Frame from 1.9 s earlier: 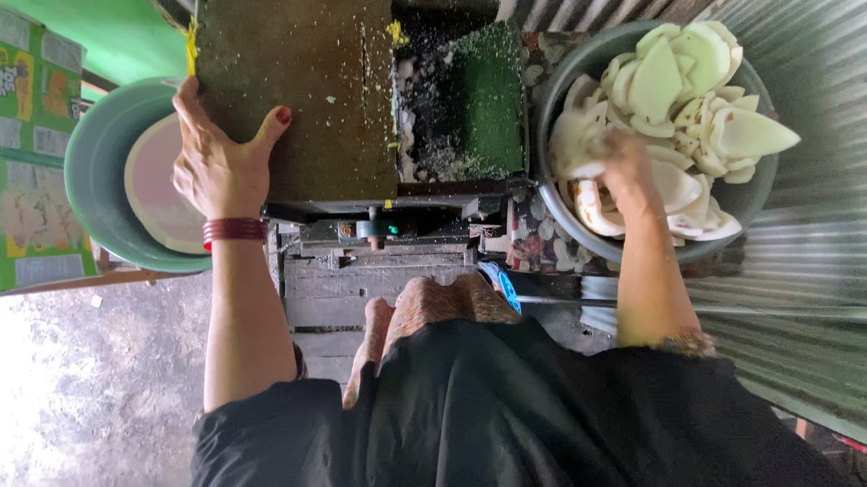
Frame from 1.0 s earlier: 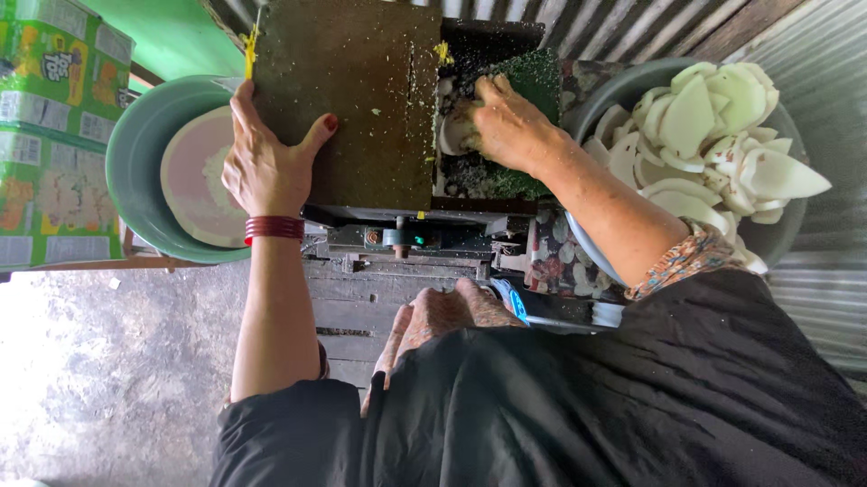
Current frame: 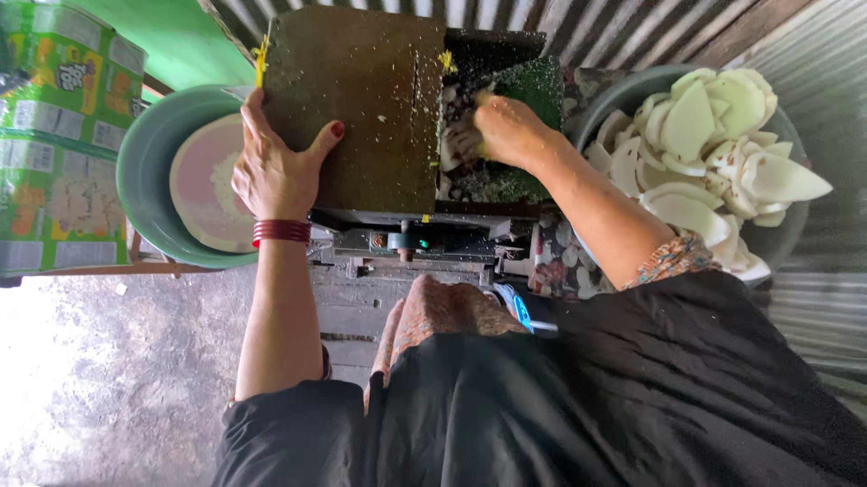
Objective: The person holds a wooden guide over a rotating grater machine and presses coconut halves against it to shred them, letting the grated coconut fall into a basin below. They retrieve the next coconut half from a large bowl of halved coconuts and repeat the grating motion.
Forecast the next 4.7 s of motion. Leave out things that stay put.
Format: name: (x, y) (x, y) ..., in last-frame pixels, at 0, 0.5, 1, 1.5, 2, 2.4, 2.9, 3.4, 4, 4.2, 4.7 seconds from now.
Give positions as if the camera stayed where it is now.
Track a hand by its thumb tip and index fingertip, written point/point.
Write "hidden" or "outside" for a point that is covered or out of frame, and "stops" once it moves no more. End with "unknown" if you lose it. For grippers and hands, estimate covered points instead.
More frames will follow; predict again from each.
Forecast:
small white coconut chunk: hidden hidden hidden hidden hidden hidden (647, 171) (482, 113) (461, 136) (461, 142) (455, 148)
right hand: (487, 144)/(492, 135) (482, 159)/(482, 149) (471, 154)/(468, 151) (480, 155)/(481, 152) (468, 156)/(461, 156) (460, 154)/(456, 154) (637, 181)/(631, 154) (498, 122)/(494, 105) (485, 160)/(481, 113) (486, 145)/(481, 128) (482, 145)/(484, 140)

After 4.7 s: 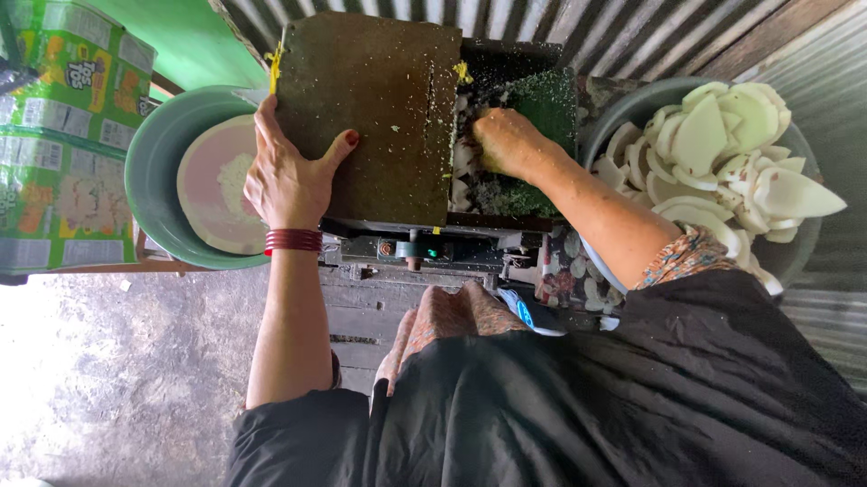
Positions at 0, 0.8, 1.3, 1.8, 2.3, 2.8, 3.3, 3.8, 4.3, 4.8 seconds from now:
leaf-shaped coconut piece: (700, 135) (700, 135) (700, 135) (707, 127) (695, 131) (490, 136) (470, 135) (466, 137) (498, 159) (469, 186)
right hand: (492, 152)/(494, 147) (494, 152)/(493, 151) (471, 160)/(465, 156) (651, 113)/(685, 86) (696, 109)/(704, 66) (518, 126)/(498, 133) (510, 135)/(496, 140) (501, 140)/(494, 149) (515, 173)/(510, 156) (495, 198)/(488, 185)

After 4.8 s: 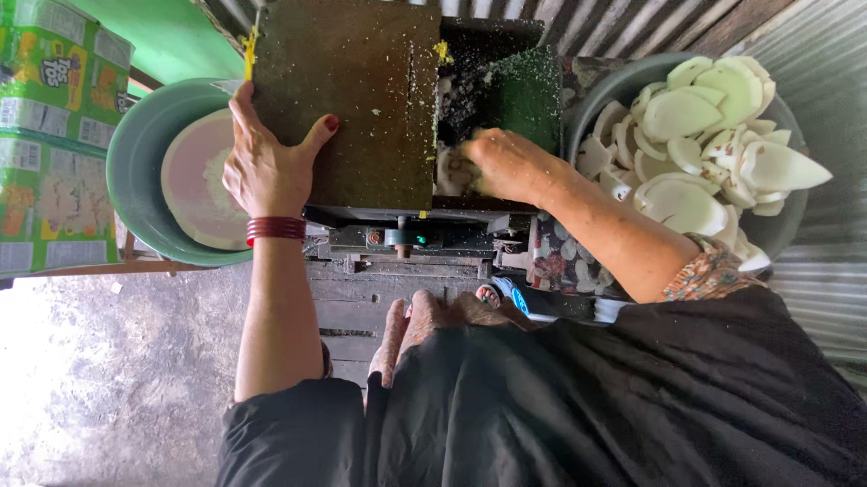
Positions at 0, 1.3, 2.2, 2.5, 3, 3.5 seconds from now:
leaf-shaped coconut piece: (455, 169) (450, 154) (446, 153) (451, 144) (448, 150) (444, 154)
right hand: (483, 182)/(476, 168) (476, 153)/(469, 139) (459, 159)/(461, 139) (489, 141)/(485, 141) (478, 153)/(475, 151) (458, 155)/(454, 149)

